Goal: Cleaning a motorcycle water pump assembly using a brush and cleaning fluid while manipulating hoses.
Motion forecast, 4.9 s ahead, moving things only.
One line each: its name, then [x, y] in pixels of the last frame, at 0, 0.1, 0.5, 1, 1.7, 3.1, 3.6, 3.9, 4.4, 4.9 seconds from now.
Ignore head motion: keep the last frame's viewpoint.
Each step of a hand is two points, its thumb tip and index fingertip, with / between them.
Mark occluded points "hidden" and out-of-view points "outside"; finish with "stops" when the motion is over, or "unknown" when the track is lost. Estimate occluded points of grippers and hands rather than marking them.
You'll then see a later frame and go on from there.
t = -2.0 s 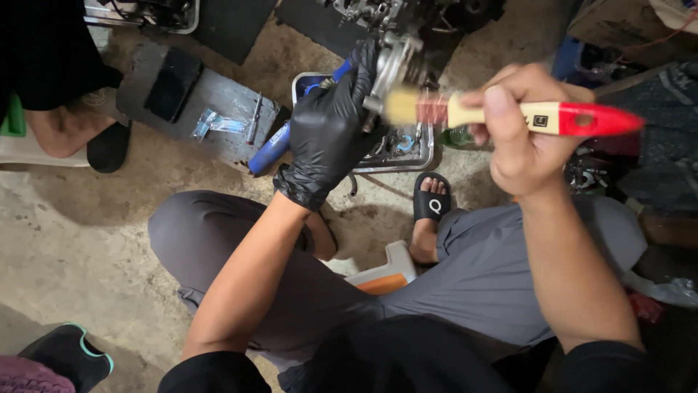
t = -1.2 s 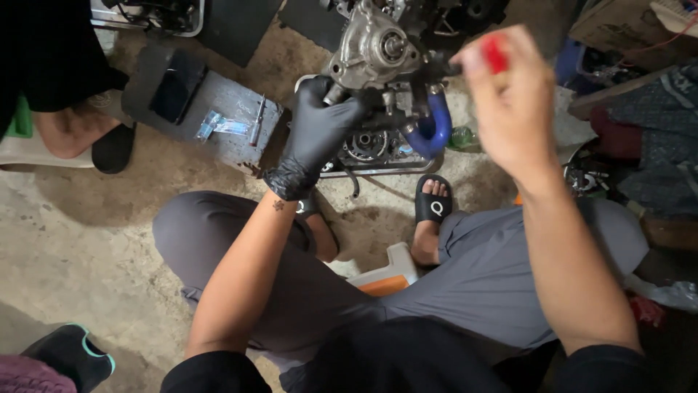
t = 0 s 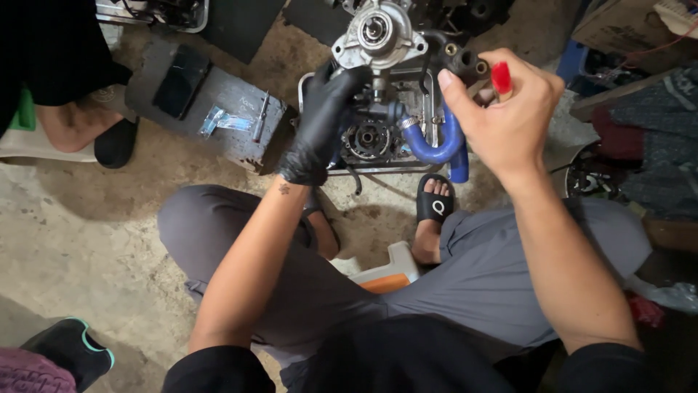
paintbrush with red-tipped cream handle: [503, 90] [500, 94] [472, 120] [459, 137] [462, 122] [463, 129] [460, 147] [508, 128] [500, 108] [527, 114]
metal water pump assembly with blue hoses: [401, 68] [401, 68] [399, 74] [370, 90] [386, 98] [375, 101] [379, 106] [382, 104] [380, 103] [385, 110]
left hand: [368, 71]/[334, 57] [374, 75]/[343, 55] [399, 92]/[359, 41] [384, 91]/[313, 38] [374, 98]/[359, 32] [357, 91]/[365, 27] [332, 90]/[374, 32] [379, 96]/[363, 32] [378, 104]/[362, 16] [380, 120]/[371, 33]
right hand: [447, 70]/[464, 76] [445, 70]/[466, 73] [431, 86]/[455, 83] [415, 118]/[427, 91] [460, 117]/[435, 104] [476, 149]/[460, 113] [476, 146]/[460, 135] [539, 111]/[508, 110] [515, 93]/[483, 94] [553, 76]/[504, 104]

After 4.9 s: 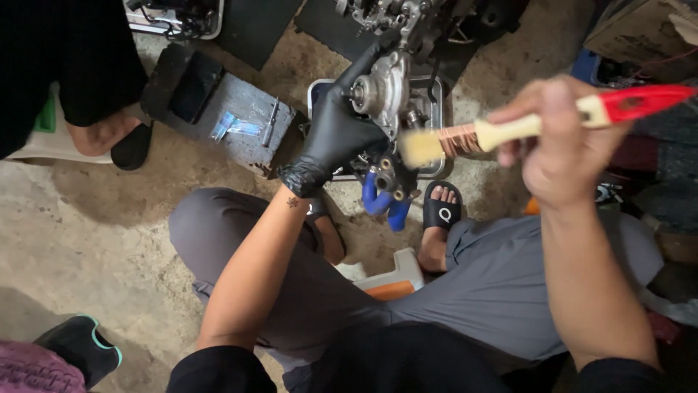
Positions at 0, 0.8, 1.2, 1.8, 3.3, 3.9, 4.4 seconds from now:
paintbrush with red-tipped cream handle: [531, 124] [566, 125] [547, 131] [480, 171] [517, 147] [488, 172] [461, 146]
metal water pump assembly with blue hoses: [390, 118] [379, 103] [362, 93] [361, 93] [356, 87] [331, 73] [339, 71]
left hand: [386, 128]/[378, 42] [376, 113]/[344, 36] [365, 95]/[311, 25] [359, 93]/[314, 14] [351, 81]/[295, 16] [337, 70]/[292, 38] [338, 71]/[308, 45]
right hand: [557, 88]/[508, 114] [624, 87]/[564, 119] [575, 107]/[535, 125] [471, 181]/[451, 157] [526, 126]/[513, 129] [476, 153]/[453, 164] [451, 137]/[432, 137]

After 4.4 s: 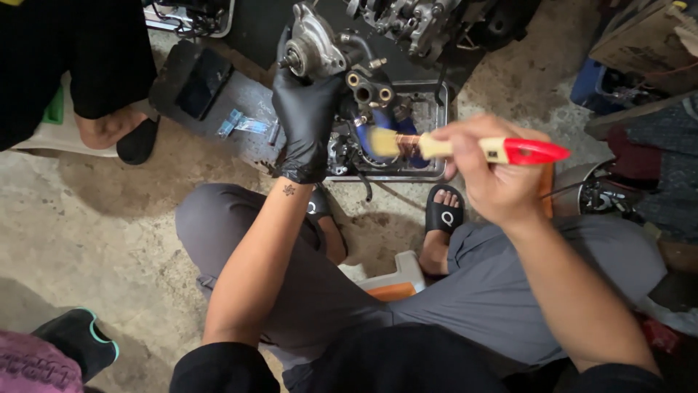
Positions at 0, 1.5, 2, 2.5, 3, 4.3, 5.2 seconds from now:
paintbrush with red-tipped cream handle: [469, 147] [453, 169] [465, 167] [466, 143] [409, 173] [400, 173] [472, 160]
metal water pump assembly with blue hoses: [347, 72] [335, 72] [333, 67] [328, 66] [325, 62] [351, 63] [350, 72]
left hand: [346, 72]/[317, 46] [340, 70]/[320, 53] [329, 64]/[308, 58] [328, 71]/[329, 68] [332, 67]/[362, 65] [355, 72]/[375, 64] [354, 78]/[373, 79]
right hand: [460, 138]/[440, 138] [442, 166]/[424, 158] [459, 176]/[449, 149] [460, 175]/[457, 137] [389, 184]/[398, 167] [386, 174]/[389, 159] [488, 153]/[469, 151]

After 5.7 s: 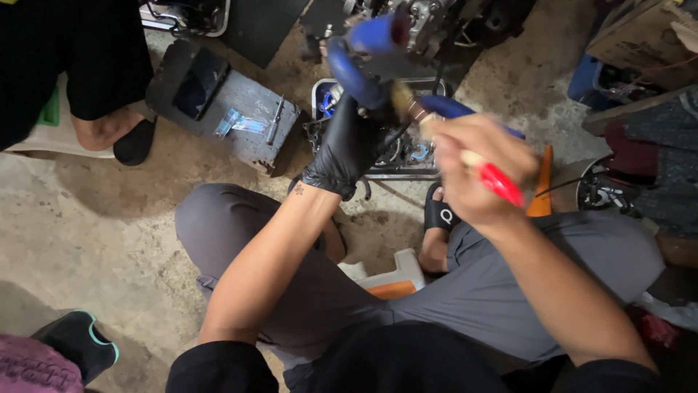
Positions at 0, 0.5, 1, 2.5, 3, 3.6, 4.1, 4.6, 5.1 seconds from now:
paintbrush with red-tipped cream handle: [456, 146] [408, 158] [427, 183] [466, 121] [525, 101] [540, 94] [536, 100] [587, 97] [583, 115]
metal water pump assembly with blue hoses: [356, 72] [356, 73] [350, 73] [339, 76] [355, 94] [355, 109] [368, 123] [380, 142] [370, 129]
left hand: [383, 80]/[396, 90] [358, 58]/[382, 78] [352, 60]/[377, 76] [308, 60]/[329, 48] [314, 80]/[353, 52] [300, 107]/[332, 89] [298, 124]/[329, 108] [298, 130]/[330, 117] [302, 129]/[333, 118]
right hand: [442, 140]/[431, 130] [395, 166]/[392, 146] [419, 186]/[410, 169] [461, 124]/[443, 101] [517, 96]/[503, 86] [538, 90]/[526, 77] [533, 92]/[523, 80] [616, 103]/[575, 87] [578, 98]/[547, 112]

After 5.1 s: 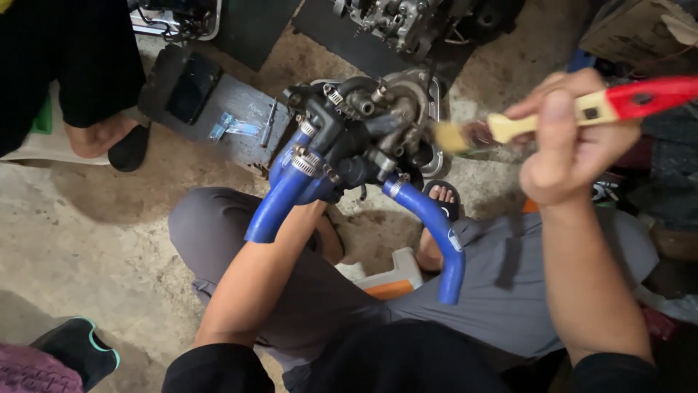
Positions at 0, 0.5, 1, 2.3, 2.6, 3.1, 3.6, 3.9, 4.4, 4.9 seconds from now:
paintbrush with red-tipped cream handle: [562, 115] [520, 105] [560, 78] [492, 144] [480, 143] [506, 129] [540, 104] [542, 103] [501, 110] [468, 199]
metal water pump assembly with blue hoses: [360, 131] [348, 116] [356, 116] [375, 122] [369, 125] [380, 124] [362, 103] [341, 84] [345, 79] [351, 85]
left hand: [291, 132]/[323, 121] [291, 135]/[323, 125] [290, 137]/[323, 130] [295, 141]/[327, 139] [300, 140]/[333, 140] [325, 103]/[365, 107] [329, 99]/[367, 101] [333, 101]/[349, 105] [339, 79]/[336, 73] [352, 71]/[320, 78]
right hand: [555, 98]/[528, 112] [528, 99]/[503, 94] [555, 58]/[533, 73] [494, 129]/[477, 124] [471, 140]/[461, 128] [487, 118]/[472, 120] [524, 80]/[507, 98] [575, 110]/[535, 85] [509, 110]/[503, 104] [456, 198]/[443, 173]

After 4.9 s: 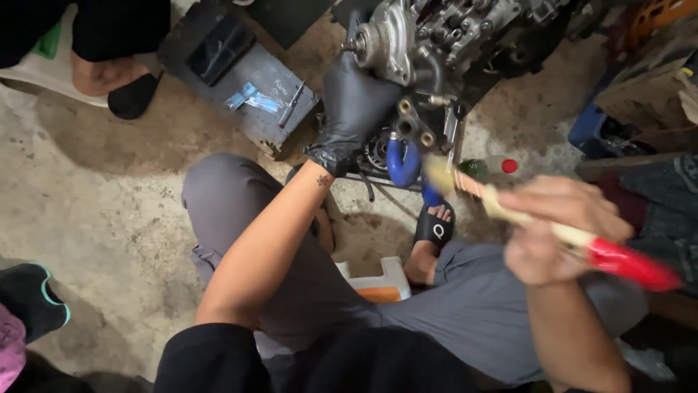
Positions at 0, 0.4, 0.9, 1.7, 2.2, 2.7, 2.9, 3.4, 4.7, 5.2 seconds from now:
paintbrush with red-tipped cream handle: [543, 224] [594, 203] [559, 170] [565, 172] [579, 175] [581, 171] [558, 174] [553, 177] [506, 155] [519, 149]
metal water pump assembly with blue hoses: [412, 87] [419, 96] [427, 106] [432, 114] [434, 118] [437, 120] [433, 120] [434, 119] [438, 121] [464, 126]
left hand: [417, 74]/[384, 73] [419, 77]/[389, 15] [423, 88]/[417, 40] [406, 81]/[432, 50] [402, 85]/[444, 50] [395, 84]/[442, 59] [394, 88]/[439, 58] [380, 100]/[434, 66] [429, 107]/[414, 47] [440, 115]/[441, 115]
right hand: [537, 221]/[514, 193] [604, 201]/[584, 177] [562, 179]/[552, 145] [575, 166]/[558, 147] [586, 151]/[567, 155] [578, 149]/[556, 151] [562, 159]/[542, 153] [538, 153]/[520, 158] [470, 136]/[457, 146] [486, 117]/[477, 128]

